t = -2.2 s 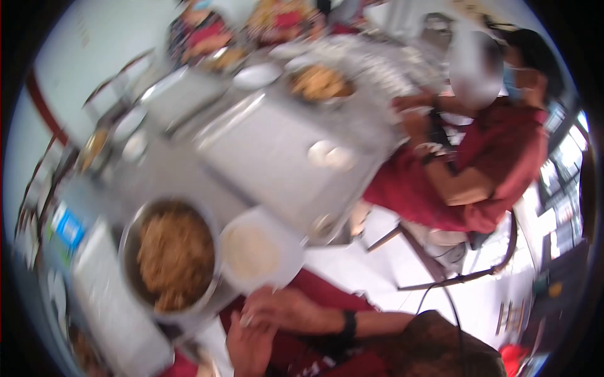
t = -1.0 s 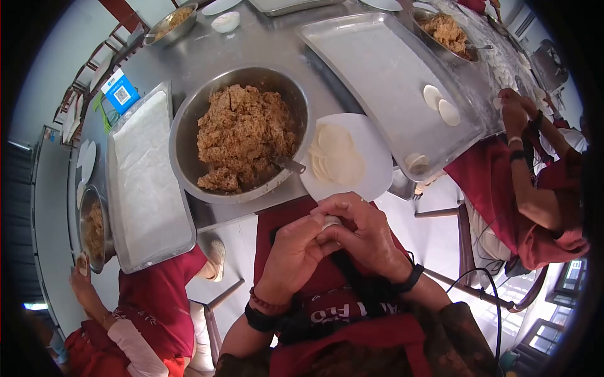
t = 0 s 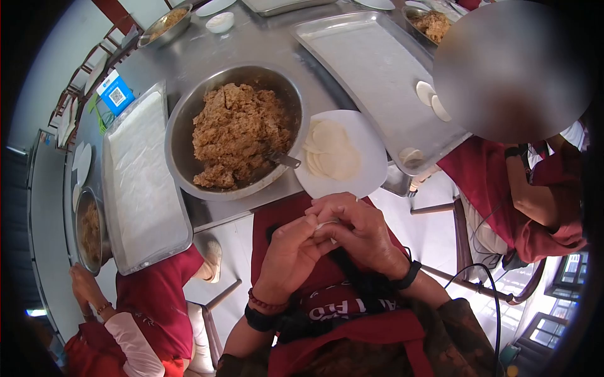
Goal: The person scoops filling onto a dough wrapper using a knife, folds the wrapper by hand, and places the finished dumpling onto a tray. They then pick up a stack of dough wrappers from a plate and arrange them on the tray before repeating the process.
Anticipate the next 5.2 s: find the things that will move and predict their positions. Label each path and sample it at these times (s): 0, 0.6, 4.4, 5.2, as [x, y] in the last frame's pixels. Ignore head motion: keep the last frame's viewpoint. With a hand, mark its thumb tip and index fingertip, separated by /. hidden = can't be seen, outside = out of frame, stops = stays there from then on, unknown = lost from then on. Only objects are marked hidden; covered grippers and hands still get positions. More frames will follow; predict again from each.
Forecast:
folded white dumpling: [327, 231] hidden hidden [356, 218]
left hand: [307, 217]/[330, 212] [281, 211]/[321, 212] unknown

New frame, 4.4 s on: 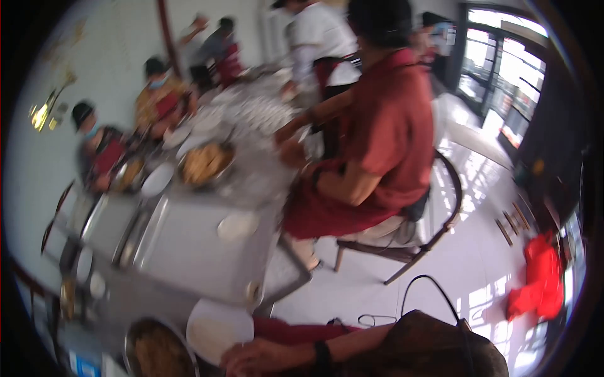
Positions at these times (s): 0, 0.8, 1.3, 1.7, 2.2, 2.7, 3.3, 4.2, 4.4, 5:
folded white dumpling: hidden [234, 371] [231, 374] [231, 376] outside hidden hidden [233, 335] [228, 291] [238, 293]

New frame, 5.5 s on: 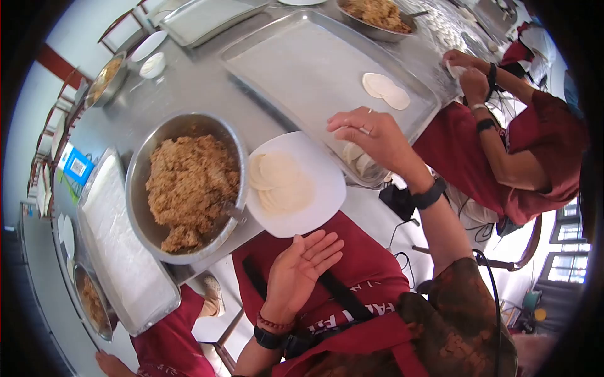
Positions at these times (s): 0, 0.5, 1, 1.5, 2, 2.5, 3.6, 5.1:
round dough wrapper: [278, 170] [271, 169] [272, 182] [258, 258] [236, 273] [226, 270] [216, 268] [213, 268]
flat metal knife: [233, 212] [233, 212] [233, 212] [233, 212] [220, 210] [219, 213] [215, 220] [220, 216]
left hand: [294, 236]/[325, 233] [269, 248]/[298, 243] [254, 238]/[281, 228] [250, 268]/[257, 247] [220, 277]/[229, 260] [208, 272]/[216, 257] [194, 269]/[202, 250] [193, 270]/[199, 250]
right hand: [338, 139]/[333, 132] [272, 180]/[273, 170] [280, 191]/[281, 186] [251, 231]/[245, 213] [222, 219]/[220, 211] [216, 224]/[214, 216] [210, 220]/[210, 218] [216, 209]/[217, 207]

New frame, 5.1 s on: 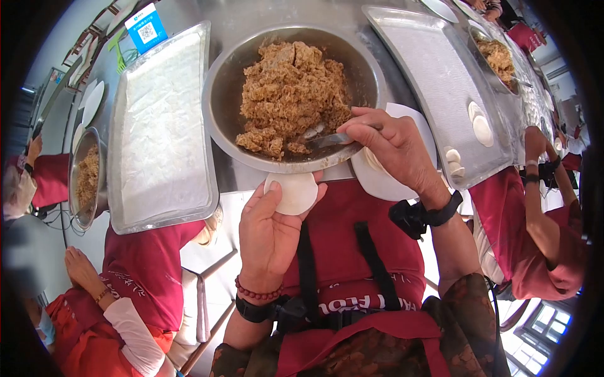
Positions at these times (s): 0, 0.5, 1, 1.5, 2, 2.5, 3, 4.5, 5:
round dough wrapper: [291, 191] [294, 204] [298, 193] [298, 176] [297, 172] [293, 174] [297, 177] [281, 182] [316, 208]
flat metal knife: [334, 139] [350, 135] [367, 162] [382, 113] [350, 172] [339, 214] [334, 201] [355, 154] [348, 152]
left hand: [274, 181]/[290, 163] [276, 198]/[299, 181] [249, 170]/[297, 149] [251, 155]/[294, 137] [248, 153]/[287, 127] [244, 159]/[282, 134] [247, 163]/[284, 139] [230, 172]/[277, 152] [265, 191]/[316, 176]
right hand: [353, 128]/[345, 128] [391, 117]/[369, 120] [430, 157]/[401, 144] [439, 124]/[413, 112] [386, 215]/[384, 188] [375, 267]/[375, 244] [358, 243]/[357, 234] [383, 198]/[385, 187] [353, 168]/[354, 138]

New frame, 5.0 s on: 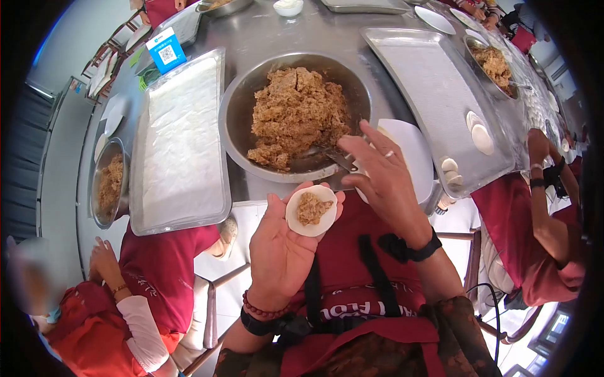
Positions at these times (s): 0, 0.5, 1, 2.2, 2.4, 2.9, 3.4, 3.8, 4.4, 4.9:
round dough wrapper: [311, 210] [329, 220] [319, 232] [339, 237] [339, 236] [321, 239] [277, 265] [266, 266] stops
left hand: [268, 194]/[312, 183] [297, 205]/[331, 195] [283, 215]/[322, 204] [355, 242]/[352, 203] [357, 242]/[352, 202] [333, 252]/[333, 211] [282, 273]/[288, 237] [265, 273]/[276, 246] [259, 274]/[269, 251] [269, 273]/[279, 247]
right hand: [347, 177]/[346, 150] [354, 241]/[353, 225] [334, 247]/[339, 240] [357, 225]/[343, 223] [357, 224]/[344, 223] [334, 227]/[323, 224] [275, 249]/[268, 250] [265, 247]/[256, 245] [271, 245]/[261, 242] [260, 253]/[248, 248]

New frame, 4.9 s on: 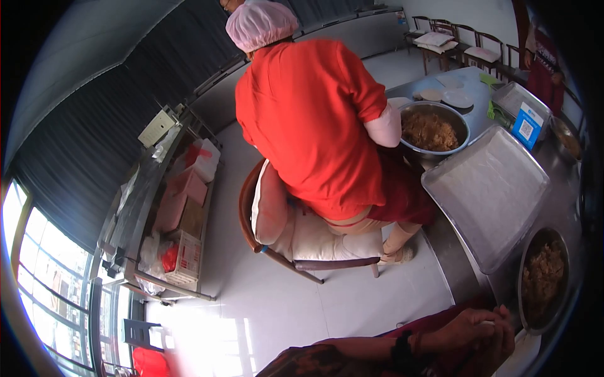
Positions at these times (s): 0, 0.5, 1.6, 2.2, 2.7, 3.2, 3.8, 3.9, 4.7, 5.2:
round dough wrapper: [487, 324] [488, 329] hidden hidden hidden hidden outside outside [505, 357] [502, 359]
left hand: [490, 330]/[501, 325] [492, 334]/[503, 332] [493, 337]/[503, 336] [492, 337]/[501, 336] [490, 341]/[498, 340] unknown
right hand: [501, 318]/[498, 309] [503, 323]/[498, 315] [505, 330]/[499, 323] [506, 331]/[499, 324] [497, 346]/[493, 339] unknown

